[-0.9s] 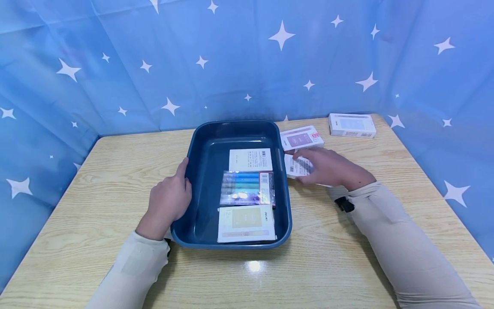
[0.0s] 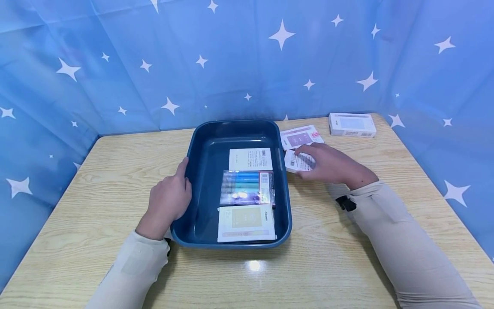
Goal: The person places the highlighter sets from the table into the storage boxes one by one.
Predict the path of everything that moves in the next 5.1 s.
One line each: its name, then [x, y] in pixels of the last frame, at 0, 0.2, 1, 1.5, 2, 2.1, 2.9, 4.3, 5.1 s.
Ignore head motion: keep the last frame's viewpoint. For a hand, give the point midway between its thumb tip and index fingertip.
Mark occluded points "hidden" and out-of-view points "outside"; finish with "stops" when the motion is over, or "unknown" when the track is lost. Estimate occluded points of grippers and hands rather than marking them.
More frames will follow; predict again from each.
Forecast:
white highlighter box with barcode and printed text: [306, 163] [306, 162] [307, 159] [304, 154] [295, 158] [294, 158] [289, 161] [281, 167] [275, 173]
right hand: [303, 165] [303, 164] [308, 158] [305, 154] [296, 158] [294, 158] [287, 161] [278, 168] [272, 175]

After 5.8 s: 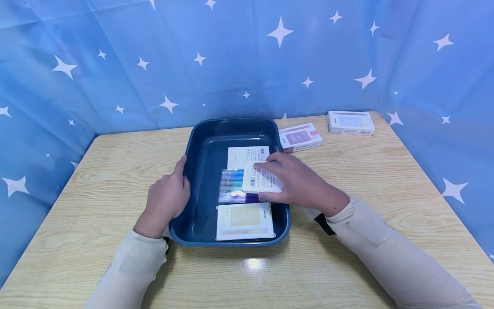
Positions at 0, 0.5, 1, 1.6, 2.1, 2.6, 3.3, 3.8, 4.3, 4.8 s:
white highlighter box with barcode and printed text: [267, 179] [264, 183] [261, 187] [258, 190] [250, 195] [250, 203] [251, 211] [251, 214] stops
right hand: [264, 181] [261, 186] [257, 191] [257, 194] [249, 201] [248, 210] [249, 218] [249, 220] stops

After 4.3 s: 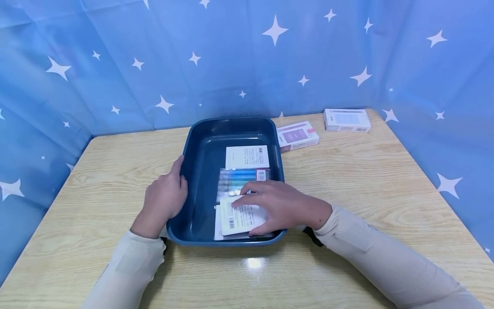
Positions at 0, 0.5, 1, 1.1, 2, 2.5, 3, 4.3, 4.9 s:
right hand: [246, 222] [246, 223] [247, 223] [248, 223] [248, 227] [247, 226] [246, 225] [249, 198] [265, 170]

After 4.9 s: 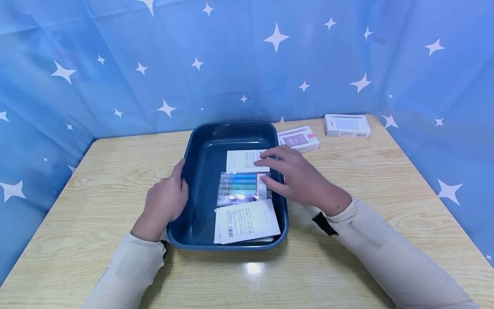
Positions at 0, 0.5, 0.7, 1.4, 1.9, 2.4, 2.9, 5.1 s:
white and purple highlighter box: [296, 139] [296, 139] [296, 139] [296, 139] [296, 139] [294, 140] [294, 140] [298, 151]
right hand: [265, 173] [275, 163] [278, 161] [292, 145] [298, 145] [296, 145] [297, 146] [299, 160]

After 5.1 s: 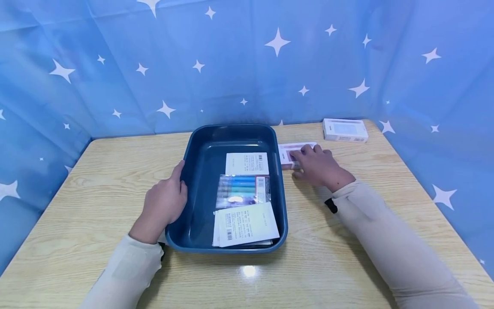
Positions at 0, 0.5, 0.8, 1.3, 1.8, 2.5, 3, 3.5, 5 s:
white and purple highlighter box: [298, 154] [299, 155] [299, 159] [299, 160] [299, 160] [298, 162] [298, 164] stops

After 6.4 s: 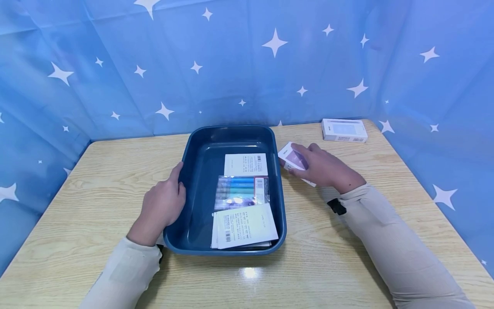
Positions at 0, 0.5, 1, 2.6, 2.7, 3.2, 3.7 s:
white and purple highlighter box: [298, 162] [298, 161] [298, 157] [285, 157] [284, 157] [281, 156] [279, 156]
right hand: [298, 158] [301, 156] [302, 152] [288, 154] [287, 154] [284, 156] [282, 157]

